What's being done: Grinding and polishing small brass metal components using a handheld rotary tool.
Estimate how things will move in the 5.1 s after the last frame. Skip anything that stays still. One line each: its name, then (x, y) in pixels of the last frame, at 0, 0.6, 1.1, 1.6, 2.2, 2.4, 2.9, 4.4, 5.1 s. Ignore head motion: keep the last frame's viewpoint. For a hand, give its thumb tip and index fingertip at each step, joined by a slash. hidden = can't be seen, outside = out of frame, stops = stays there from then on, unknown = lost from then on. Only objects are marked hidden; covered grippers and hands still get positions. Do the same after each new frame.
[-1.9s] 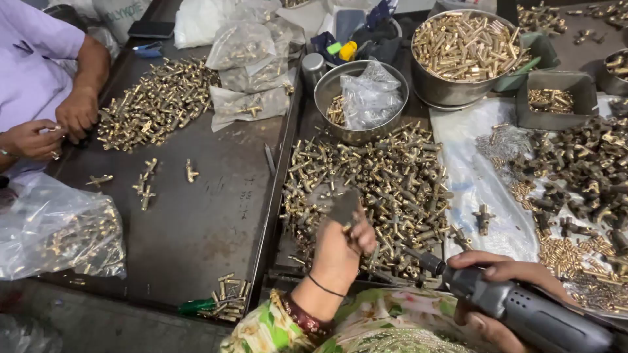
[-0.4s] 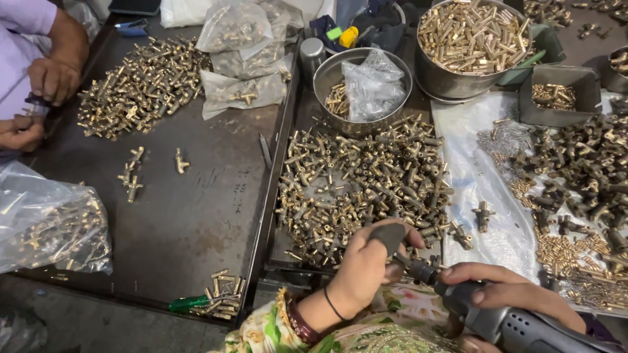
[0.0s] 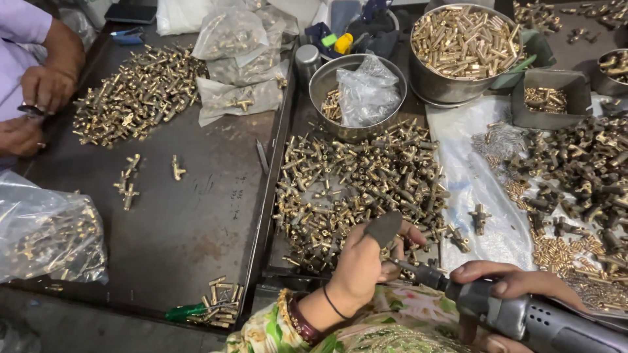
grey handheld rotary tool: (520, 315) (519, 328) (508, 314) (476, 299) (489, 287) (496, 294) (506, 317) (507, 314) (487, 304)
brass valve fitting: (389, 255) (396, 258) (253, 207) (146, 169) (146, 169) (146, 169) (146, 169) (146, 169) hidden
left hand: (389, 219)/(415, 239) (392, 244)/(423, 241) (279, 185)/(273, 185) (327, 204)/(330, 187) (388, 226)/(394, 231) (384, 219)/(397, 232) (391, 223)/(409, 243) (340, 217)/(358, 220) (319, 209)/(331, 195)
right hand: (483, 328)/(496, 280) (484, 328)/(493, 286) (467, 319)/(479, 285) (447, 310)/(448, 273) (455, 296)/(464, 260) (457, 305)/(467, 270) (461, 321)/(478, 289) (461, 319)/(479, 285) (453, 310)/(461, 276)

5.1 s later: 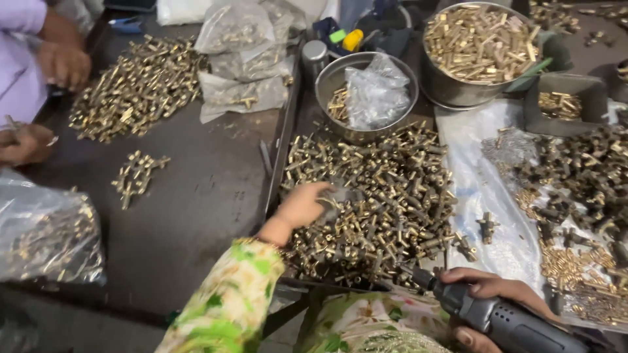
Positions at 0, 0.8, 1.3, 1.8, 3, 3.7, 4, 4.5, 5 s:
grey handheld rotary tool: (494, 317) (518, 314) (517, 325) (536, 341) outside (526, 345) (526, 345) (543, 324) (539, 323)
brass valve fitting: (329, 201) (402, 258) (400, 257) (413, 255) (406, 267) (393, 265) (393, 266) (410, 267) hidden
left hand: (320, 209)/(332, 195) (407, 237)/(416, 246) (406, 228)/(419, 255) (420, 217)/(435, 259) (415, 240)/(431, 261) (398, 238)/(418, 261) (398, 236)/(418, 258) (403, 247)/(428, 246) (410, 243)/(426, 253)
right hand: (458, 321)/(467, 287) (478, 319)/(493, 290) (479, 331)/(491, 298) (488, 342)/(511, 309) outside/(486, 325) (484, 351)/(500, 308) (481, 347)/(499, 307) (507, 338)/(517, 291) (497, 331)/(508, 294)

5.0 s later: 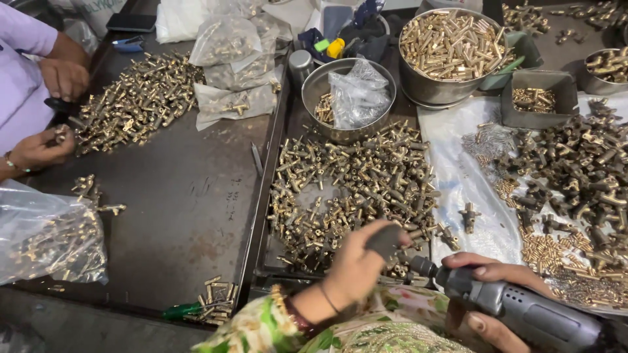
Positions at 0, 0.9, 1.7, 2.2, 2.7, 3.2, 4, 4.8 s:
grey handheld rotary tool: (505, 299) (491, 300) (440, 286) (420, 293) (411, 301) (444, 301) (410, 263) (402, 288)
brass valve fitting: hidden hidden (342, 247) (315, 236) (330, 229) hidden hidden hidden
brass valve fitting: hidden hidden hidden hidden hidden hidden (328, 205) (324, 234)
left hand: (388, 233)/(403, 241) (309, 217)/(317, 204) (343, 222)/(352, 239) (314, 201)/(335, 233) (339, 203)/(354, 221) (287, 200)/(303, 203) (328, 200)/(337, 193) (316, 198)/(335, 229)
right hand: (469, 310)/(477, 274) (459, 305)/(468, 274) (406, 302)/(420, 256) (388, 305)/(403, 265) (416, 302)/(394, 281) (430, 284)/(412, 271) (385, 277)/(394, 243) (371, 298)/(382, 263)

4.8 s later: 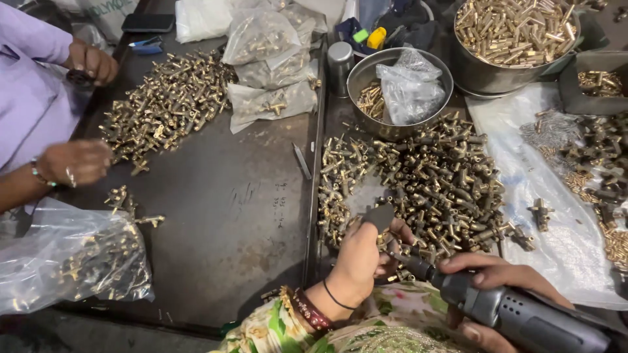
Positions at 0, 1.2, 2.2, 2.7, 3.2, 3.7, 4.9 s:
grey handheld rotary tool: (502, 307) (482, 345) (467, 331) (476, 321) (506, 309) (516, 274) (500, 292)
brass valve fitting: (385, 242) (397, 257) (389, 254) (282, 215) (203, 186) (203, 186) hidden
brass valve fitting: hidden hidden hidden hidden hidden (390, 234) (367, 242)
left hand: (381, 205)/(405, 239) (405, 220)/(417, 250) (394, 221)/(410, 246) (323, 203)/(338, 214) (358, 194)/(358, 185) (393, 212)/(399, 219) (366, 209)/(392, 230)
right hand: (461, 317)/(474, 278) outside/(453, 337) (467, 352)/(439, 330) (480, 328)/(460, 307) (526, 328)/(506, 300) (489, 294)/(495, 246) (472, 298)/(479, 261)

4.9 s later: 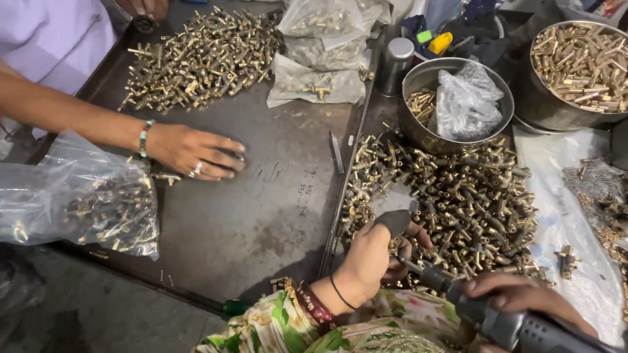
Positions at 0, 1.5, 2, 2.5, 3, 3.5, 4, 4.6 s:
grey handheld rotary tool: (522, 330) (535, 337) (547, 323) (539, 320) (487, 308) (500, 296) (513, 306) (513, 322)
brass valve fitting: (396, 249) (397, 258) (404, 261) (402, 264) (245, 175) (187, 148) hidden hidden
brass valve fitting: hidden hidden hidden hidden hidden (386, 199) (390, 253) (391, 252)
left hand: (399, 214)/(423, 242) (411, 229)/(434, 251) (397, 242)/(427, 239) (389, 247)/(417, 237) (368, 201)/(366, 184) (381, 199)/(390, 189) (387, 243)/(396, 235) (404, 228)/(413, 250)
right hand: (489, 329)/(506, 294) (495, 352)/(516, 307) (501, 339)/(517, 291) (500, 333)/(510, 286) (453, 319)/(469, 283) (467, 302)/(486, 274) (480, 315)/(498, 282) (475, 328)/(493, 296)

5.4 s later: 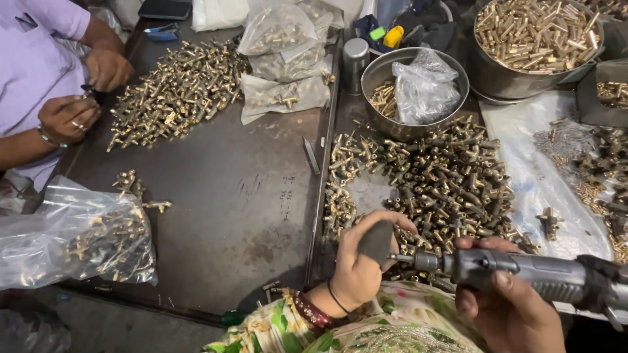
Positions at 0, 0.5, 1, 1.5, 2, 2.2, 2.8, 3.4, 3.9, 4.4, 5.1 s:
grey handheld rotary tool: (515, 272) (508, 277) (467, 299) (474, 278) (493, 266) (502, 268) (495, 271) (500, 293) (495, 305) (523, 272) (484, 240)
brass valve fitting: (390, 257) (391, 255) (160, 186) hidden hidden hidden hidden hidden hidden hidden hidden
brass valve fitting: hidden hidden hidden (332, 177) (367, 198) (386, 204) (393, 237) (395, 235) (396, 241) (319, 213) (231, 182)
left hand: (385, 227)/(410, 229) (380, 232)/(400, 223) (361, 170)/(360, 163) (339, 187)/(343, 165) (386, 209)/(378, 186) (404, 219)/(399, 193) (399, 206)/(410, 222) (397, 196)/(418, 228) (403, 212)/(420, 229) (311, 181)/(310, 189) (359, 176)/(360, 161)
right hand: (502, 278)/(486, 246) (490, 290)/(482, 250) (436, 311)/(445, 277) (447, 289)/(458, 256) (465, 280)/(478, 244) (473, 280)/(486, 246) (466, 285)/(477, 249) (464, 299)/(478, 266) (455, 312)/(467, 277) (486, 277)/(508, 248) (455, 253)/(472, 220)

